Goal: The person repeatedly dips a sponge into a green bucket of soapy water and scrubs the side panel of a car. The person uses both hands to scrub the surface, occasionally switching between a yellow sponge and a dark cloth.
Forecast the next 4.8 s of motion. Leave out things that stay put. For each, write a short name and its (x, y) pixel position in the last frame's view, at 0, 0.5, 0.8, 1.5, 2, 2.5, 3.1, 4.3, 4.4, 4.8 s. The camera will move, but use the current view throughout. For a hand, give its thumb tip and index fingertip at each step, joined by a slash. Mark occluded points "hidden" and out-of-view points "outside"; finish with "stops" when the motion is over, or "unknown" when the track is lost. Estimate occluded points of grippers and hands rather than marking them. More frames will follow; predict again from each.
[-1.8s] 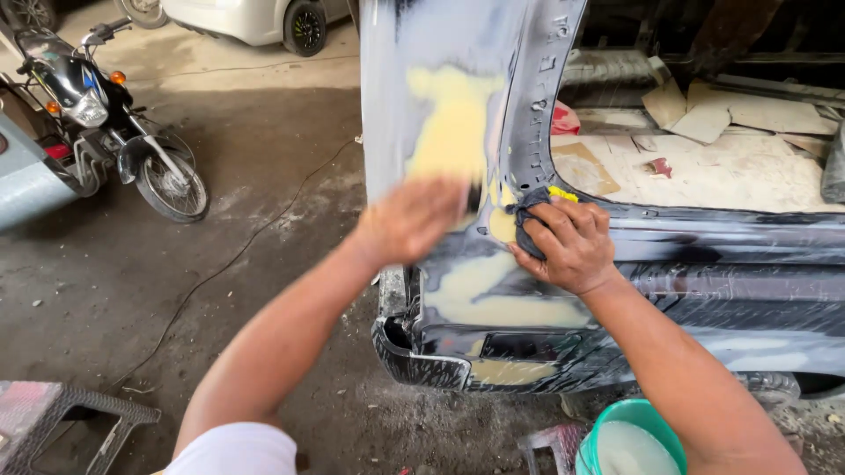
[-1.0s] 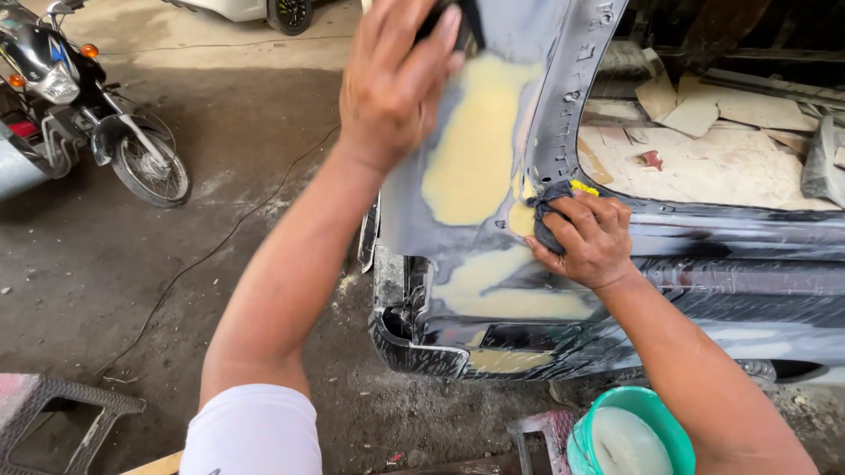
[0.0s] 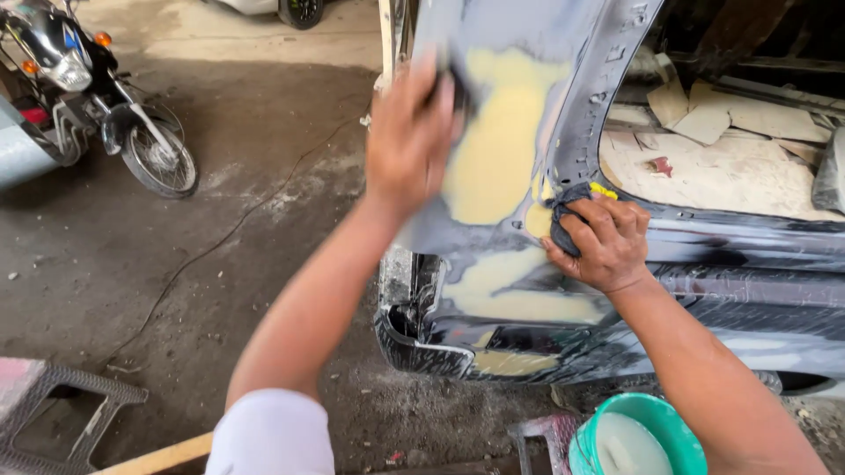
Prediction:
black sanding block: (452, 92) (462, 143) (488, 18) (460, 200) (458, 204) (452, 198) (442, 234) (578, 240) (594, 227) (559, 221)
dark grey cloth with yellow sponge: (572, 214) (572, 214) (573, 213) (574, 211) (575, 214) (574, 212) (571, 225) (478, 279) (474, 239) (520, 177)
left hand: (453, 119)/(444, 89) (461, 146)/(462, 123) (478, 72)/(477, 37) (456, 202)/(458, 188) (459, 196)/(460, 183) (447, 202)/(448, 189) (451, 253)/(444, 234) (478, 273)/(466, 263) (480, 236)/(458, 221) (534, 213)/(545, 168)
right hand: (546, 234)/(564, 220) (545, 234)/(563, 219) (546, 232)/(564, 219) (548, 233)/(565, 218) (548, 233)/(565, 219) (548, 233)/(566, 219) (548, 231)/(566, 225) (576, 247)/(575, 238) (590, 235)/(592, 229) (543, 250)/(557, 221)

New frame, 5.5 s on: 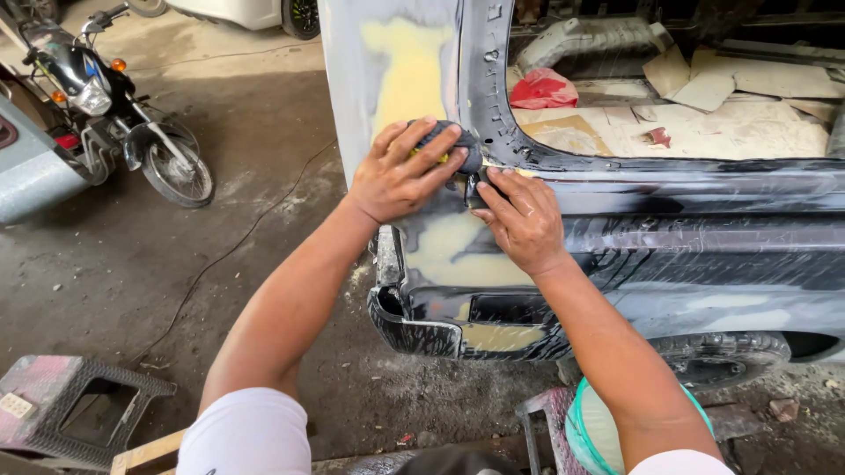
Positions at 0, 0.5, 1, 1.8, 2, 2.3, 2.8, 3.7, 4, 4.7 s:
black sanding block: (477, 193) (473, 164) (442, 107) (432, 118) (450, 11) (432, 79) (447, 28) (443, 17) (426, 81) (412, 51)
dark grey cloth with yellow sponge: (442, 148) (375, 68) (351, 61) (356, 75) (358, 79) (356, 78) (363, 83) (356, 82) (351, 78) (343, 92)
left hand: (447, 156)/(463, 138) (392, 105)/(373, 56) (381, 91)/(346, 51) (385, 98)/(348, 62) (389, 105)/(352, 68) (388, 103)/(350, 66) (390, 109)/(354, 72) (388, 111)/(351, 73) (385, 108)/(347, 71) (375, 117)/(344, 79)
right hand: (475, 210)/(483, 184) (464, 175)/(481, 146) (433, 115)/(450, 90) (420, 116)/(435, 89) (428, 42)/(443, 15) (422, 95)/(437, 68) (428, 49)/(446, 24) (426, 55)/(443, 26) (420, 97)/(437, 71) (405, 74)/(422, 44)

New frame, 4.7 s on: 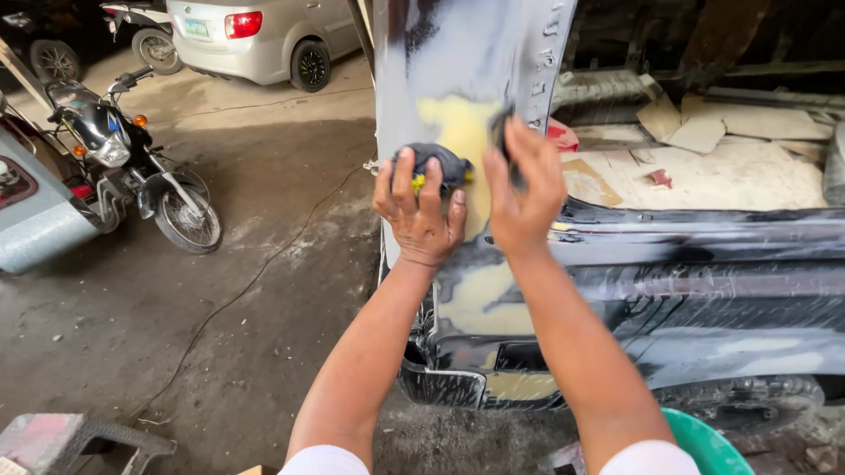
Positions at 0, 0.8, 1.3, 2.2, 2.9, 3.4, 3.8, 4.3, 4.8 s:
black sanding block: (502, 137) (513, 99) (514, 126) (515, 152) (524, 106) (520, 104) (515, 92) (483, 102) (492, 106)
dark grey cloth with yellow sponge: (433, 170) (451, 183) (454, 187) (454, 190) (452, 192) (453, 194) (453, 193) (454, 193) (452, 205)
left hand: (459, 189)/(437, 160) (469, 204)/(457, 179) (471, 208)/(460, 184) (471, 209)/(460, 185) (469, 212)/(458, 188) (470, 213)/(458, 189) (467, 213)/(458, 189) (466, 219)/(457, 190) (466, 225)/(456, 199)
right hand: (495, 155)/(512, 131) (498, 134)/(515, 107) (507, 150)/(521, 127) (510, 162)/(522, 140) (507, 122)/(520, 97) (508, 134)/(519, 112) (497, 131)/(515, 103) (477, 144)/(486, 111) (487, 146)/(495, 117)

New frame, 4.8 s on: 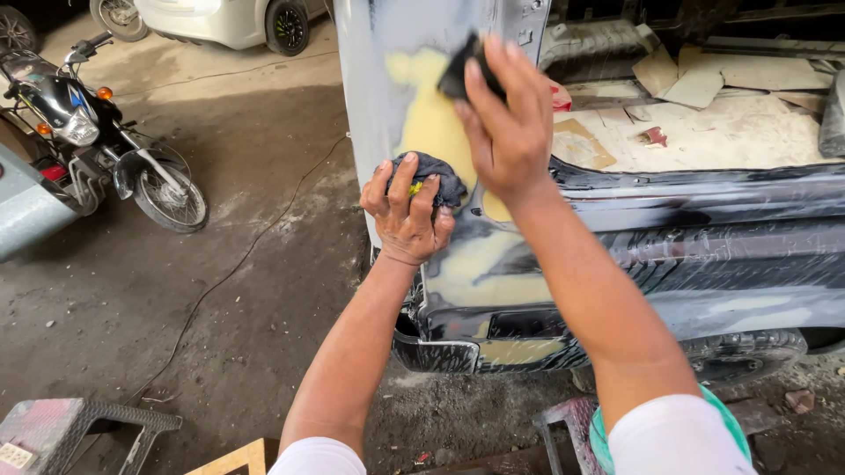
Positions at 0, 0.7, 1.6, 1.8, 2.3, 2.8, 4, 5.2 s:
black sanding block: (466, 71) (464, 148) (452, 141) (456, 85) (452, 99) (454, 145) (540, 206) (472, 201)
dark grey cloth with yellow sponge: (429, 182) (426, 187) (425, 203) (424, 205) (424, 206) (423, 206) (495, 223) (395, 165)
left hand: (445, 203)/(434, 176) (444, 206)/(433, 182) (445, 217)/(435, 197) (445, 220)/(436, 200) (443, 222)/(435, 202) (442, 224)/(435, 206) (504, 231)/(512, 210) (409, 177)/(392, 153)
right hand: (463, 117)/(470, 84) (462, 166)/(467, 139) (458, 162)/(461, 135) (458, 127)/(467, 94) (445, 137)/(453, 107) (459, 167)/(462, 141) (549, 227)/(548, 202) (481, 222)/(483, 190)

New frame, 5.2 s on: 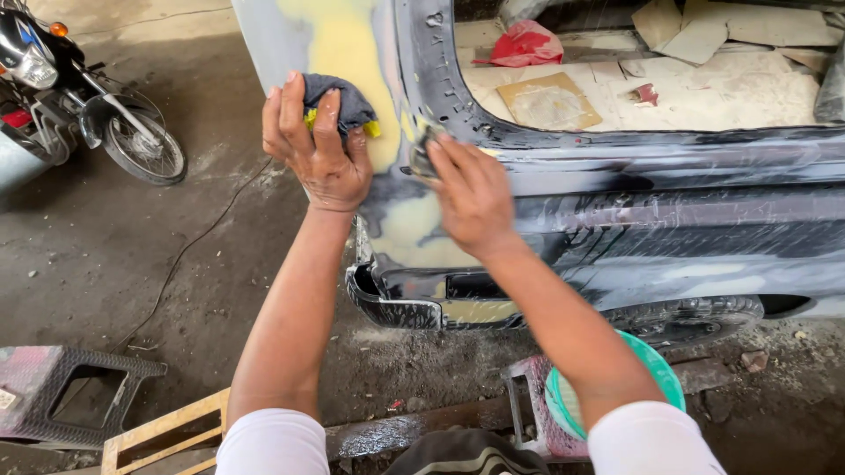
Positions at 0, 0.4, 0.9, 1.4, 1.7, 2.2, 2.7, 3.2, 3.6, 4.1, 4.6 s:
black sanding block: (426, 153) (422, 144) (449, 161) (469, 164) (417, 150) (431, 161) (452, 162) (481, 160) (457, 164) stops
dark grey cloth with yellow sponge: (337, 108) (348, 120) (349, 124) (355, 135) stops
left hand: (353, 123)/(333, 94) (365, 134)/(345, 109) (369, 142)/(351, 115) (376, 150)/(360, 122) (375, 150)/(360, 125) (379, 154)/(365, 128) stops
right hand: (437, 177)/(438, 141) (438, 167)/(437, 131) (454, 183)/(447, 147) (466, 187)/(460, 151) (434, 169)/(432, 134) (444, 174)/(438, 139) (457, 182)/(448, 148) (485, 188)/(475, 153) (469, 183)/(459, 149) stops

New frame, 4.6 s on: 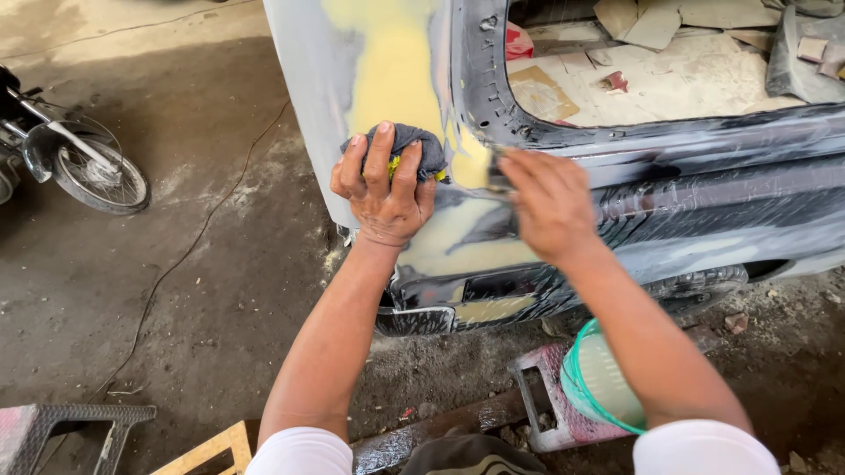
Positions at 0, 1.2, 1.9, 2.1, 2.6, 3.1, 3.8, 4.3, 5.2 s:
black sanding block: (500, 172) (474, 162) (469, 156) (530, 166) (512, 164) (476, 162) (482, 155) (461, 138) (460, 131)
right hand: (513, 185)/(507, 154) (501, 182)/(498, 150) (488, 178)/(483, 147) (538, 192)/(532, 163) (517, 187)/(510, 159) (483, 188)/(483, 147) (498, 173)/(484, 145) (480, 154)/(466, 130) (482, 142)/(469, 115)

